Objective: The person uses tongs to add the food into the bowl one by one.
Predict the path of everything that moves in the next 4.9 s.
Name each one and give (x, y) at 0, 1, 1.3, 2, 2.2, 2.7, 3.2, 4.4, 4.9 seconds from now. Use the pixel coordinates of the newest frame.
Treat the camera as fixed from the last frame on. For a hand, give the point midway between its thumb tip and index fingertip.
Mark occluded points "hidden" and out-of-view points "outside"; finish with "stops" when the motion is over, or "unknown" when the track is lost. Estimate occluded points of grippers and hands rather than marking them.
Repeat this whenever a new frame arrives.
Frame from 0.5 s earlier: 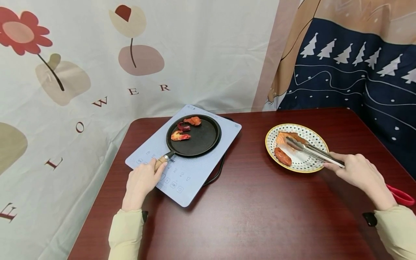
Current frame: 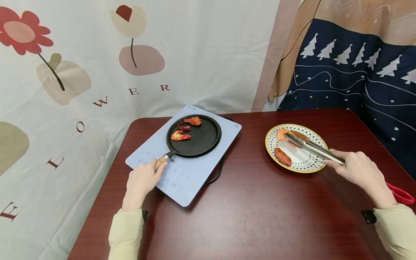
metal tongs with red handle: (324, 152) (293, 145) (274, 141) (236, 143) (230, 143) (224, 144) (220, 145) (229, 142) (262, 144)
orange salmon slice: (286, 134) (257, 130) (239, 129) (204, 137) (197, 140) (191, 143) stops
right hand: (321, 156) (290, 147) (270, 144) (234, 148) (227, 146) (220, 147) (217, 149) (226, 143) (258, 147)

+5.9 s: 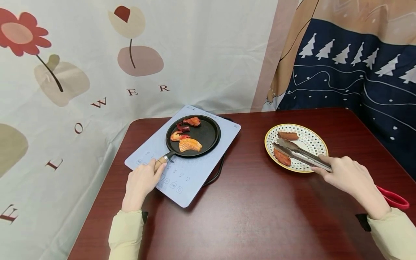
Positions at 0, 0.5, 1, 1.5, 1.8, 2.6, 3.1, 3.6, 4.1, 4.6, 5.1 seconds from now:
metal tongs with red handle: (313, 160) (317, 169) (318, 169) (319, 166) (318, 166) (317, 165) (310, 161) (292, 154) (264, 144) (244, 140) (233, 142)
reddish-brown chicken wing: (282, 157) (282, 155) (284, 153) (287, 148) (287, 149) (286, 147) (278, 144) (261, 139) (235, 131) (214, 128) (206, 134)
right hand: (309, 163) (313, 172) (314, 172) (315, 170) (314, 169) (313, 168) (306, 164) (289, 157) (262, 148) (241, 143) (231, 145)

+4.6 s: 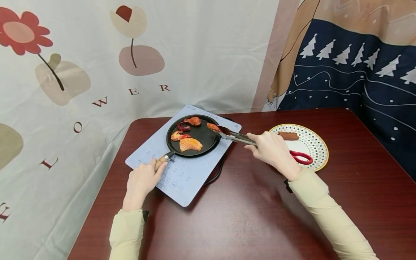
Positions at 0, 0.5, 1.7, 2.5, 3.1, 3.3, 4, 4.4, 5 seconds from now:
metal tongs with red handle: (244, 139) (234, 142) (229, 143) (242, 142) (278, 139) (292, 139) (318, 141) (322, 142) (322, 142)
reddish-brown chicken wing: (214, 128) (207, 133) (204, 136) stops
right hand: (241, 143) (232, 145) (227, 145) (239, 145) (275, 142) (288, 143) (315, 144) (320, 144) (320, 143)

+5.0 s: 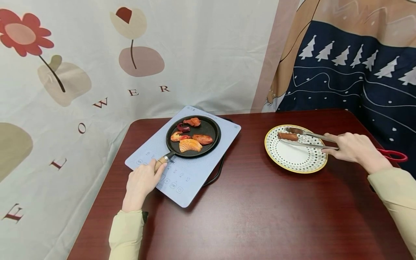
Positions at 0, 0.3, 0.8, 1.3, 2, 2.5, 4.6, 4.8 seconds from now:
metal tongs with red handle: (321, 142) (322, 143) (322, 143) (321, 143) (324, 140) (324, 137) (240, 126) (235, 126)
brown sausage piece: (288, 136) (289, 136) (289, 136) (289, 135) (290, 133) (288, 129) (212, 126) (208, 128)
right hand: (319, 143) (319, 145) (320, 146) (320, 145) (322, 143) (322, 139) (238, 128) (233, 128)

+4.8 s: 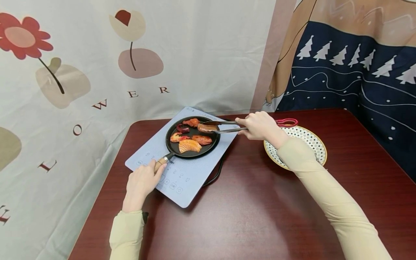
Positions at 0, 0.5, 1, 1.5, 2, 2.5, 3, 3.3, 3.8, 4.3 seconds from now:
metal tongs with red handle: (234, 126) (229, 128) (233, 126) (241, 127) (262, 131) (293, 145) (308, 152) (309, 153) (311, 152) hidden
right hand: (232, 128) (228, 128) (230, 128) (239, 130) (261, 134) (291, 147) (306, 154) stops

